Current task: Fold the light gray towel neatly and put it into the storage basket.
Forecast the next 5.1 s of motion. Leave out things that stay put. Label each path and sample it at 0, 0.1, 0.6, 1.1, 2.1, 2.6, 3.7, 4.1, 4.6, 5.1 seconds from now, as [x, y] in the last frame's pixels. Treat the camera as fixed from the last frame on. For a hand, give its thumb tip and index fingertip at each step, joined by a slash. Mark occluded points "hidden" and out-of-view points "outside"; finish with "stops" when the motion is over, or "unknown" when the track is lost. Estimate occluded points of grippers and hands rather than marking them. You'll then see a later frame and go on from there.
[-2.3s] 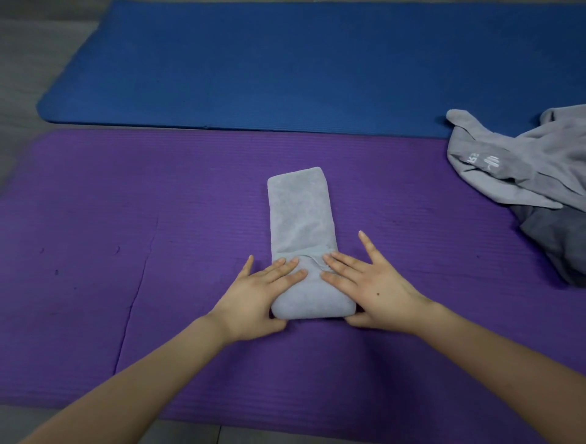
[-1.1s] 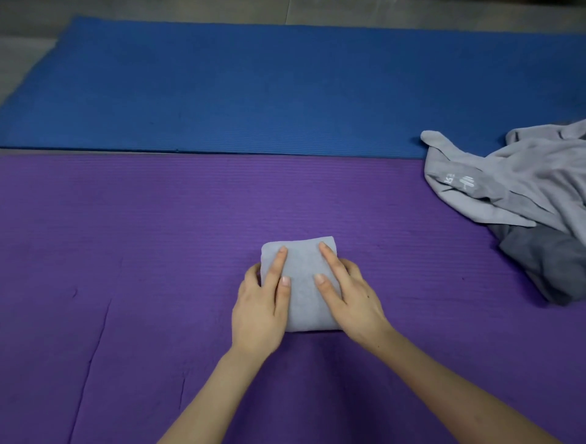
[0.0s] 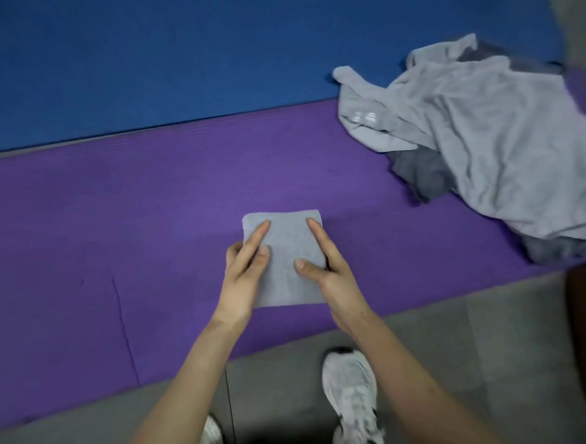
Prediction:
small folded light gray towel: [285, 259] [329, 277] hidden hidden outside outside outside outside hidden hidden
light gray towel with white logo: [508, 142] [508, 142] [508, 142] [508, 142] [508, 142] [508, 142] [508, 142] [508, 142] [508, 142] [534, 157]
left hand: [267, 245]/[268, 219] [309, 268]/[309, 226] unknown
right hand: [293, 263]/[306, 222] [341, 284]/[355, 231] unknown

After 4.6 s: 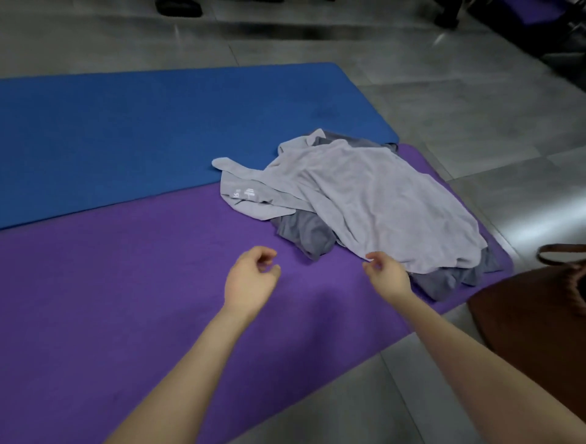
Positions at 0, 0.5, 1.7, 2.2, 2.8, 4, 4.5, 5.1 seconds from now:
light gray towel with white logo: [389, 203] [398, 207] [195, 255] outside [68, 356] [145, 314] stops
left hand: [275, 267]/[278, 257] [288, 258]/[294, 249] [110, 134]/[101, 141] unknown
right hand: [364, 264]/[367, 259] [352, 251]/[359, 240] [194, 136]/[178, 109] outside [189, 303]/[183, 292] [184, 249]/[185, 255] [233, 306]/[254, 275] [278, 263]/[276, 267]

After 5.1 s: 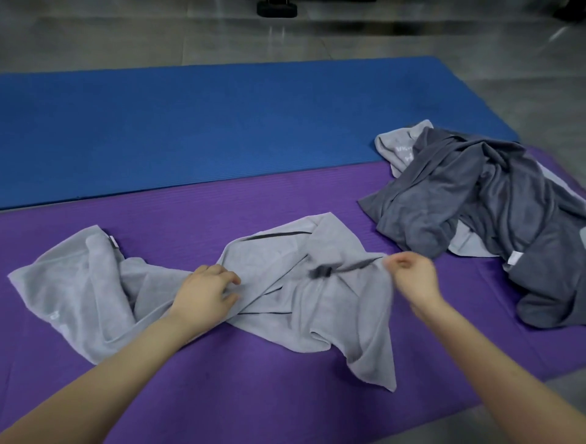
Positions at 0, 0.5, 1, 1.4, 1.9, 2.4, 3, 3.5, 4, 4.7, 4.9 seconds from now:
light gray towel with white logo: [240, 288] [260, 284] [232, 289] [237, 286] [226, 245] [230, 253] [251, 287] [247, 311] [257, 301] [272, 294] [262, 292]
left hand: [236, 289]/[240, 274] [236, 275]/[239, 264] [162, 291]/[157, 289] [223, 264]/[224, 264] [177, 185]/[177, 175] [289, 344]/[279, 323] [254, 368]/[251, 360] [305, 271]/[300, 269] [340, 225]/[332, 228] [331, 184]/[339, 182] [337, 201]/[345, 193]
right hand: [385, 261]/[383, 264] [397, 257]/[407, 234] [361, 240]/[356, 233] [362, 249]/[352, 240] [357, 179]/[357, 161] [376, 323]/[382, 306] [430, 330]/[433, 333] [410, 309]/[426, 310] [424, 293]/[427, 303] [405, 304]/[420, 308] [418, 308]/[425, 305]

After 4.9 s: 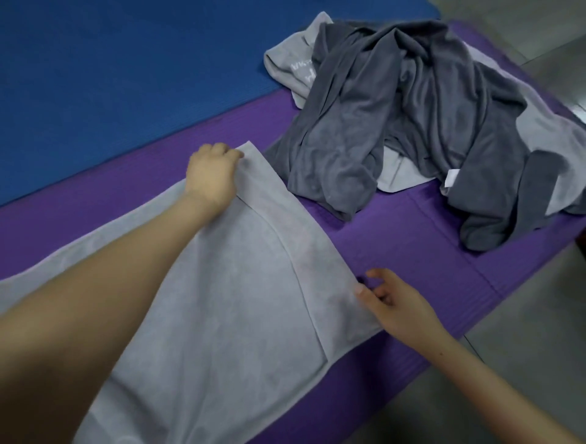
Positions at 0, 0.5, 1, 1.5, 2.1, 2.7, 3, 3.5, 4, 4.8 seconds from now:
light gray towel with white logo: [156, 330] [136, 349] [127, 347] [127, 347] [114, 334] [38, 435] [93, 407] outside outside [13, 423]
left hand: [227, 168]/[237, 152] [258, 224]/[268, 192] [251, 227]/[271, 214] outside outside outside outside outside outside outside
right hand: [353, 283]/[363, 270] [366, 288]/[373, 290] [326, 328]/[322, 322] [120, 392]/[124, 399] outside outside outside outside outside outside

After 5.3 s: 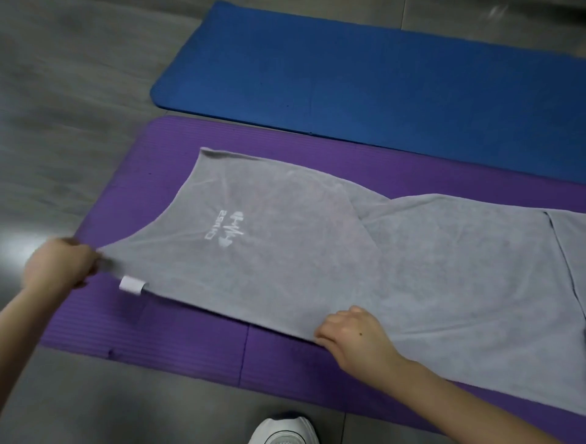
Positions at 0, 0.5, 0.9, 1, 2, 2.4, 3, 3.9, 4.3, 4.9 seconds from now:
light gray towel with white logo: [366, 265] [340, 268] [340, 268] [340, 268] [340, 268] [340, 268] [340, 268] [350, 273] [332, 261] [360, 251]
left hand: [108, 254]/[91, 271] [233, 217]/[227, 207] [253, 182]/[246, 166] [251, 179]/[244, 163] [372, 260]/[364, 249] [399, 337]/[398, 318] [367, 258]/[360, 243] [121, 280]/[122, 279] [136, 274]/[131, 275] [217, 261]/[217, 254]
right hand: [318, 336]/[324, 345] [367, 233]/[366, 233] [356, 209]/[364, 193] [355, 206]/[364, 190] [465, 318]/[451, 308] [509, 382]/[502, 362] [467, 309]/[453, 298] [197, 184]/[192, 170] [184, 166]/[174, 161] [293, 149]/[285, 147]

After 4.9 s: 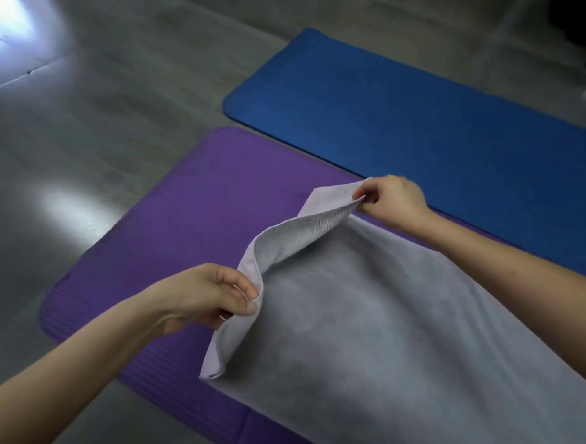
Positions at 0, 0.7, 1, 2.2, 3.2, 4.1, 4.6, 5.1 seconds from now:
light gray towel with white logo: [403, 330] [510, 416] [488, 412] [497, 391] [463, 383] [446, 379] [452, 385] [442, 382]
left hand: [257, 318]/[257, 307] outside outside outside outside [469, 413]/[461, 425] [465, 431]/[460, 434] outside
right hand: [360, 202]/[351, 197] outside outside outside outside [513, 404]/[505, 380] [484, 296]/[495, 276] [472, 280]/[476, 259]

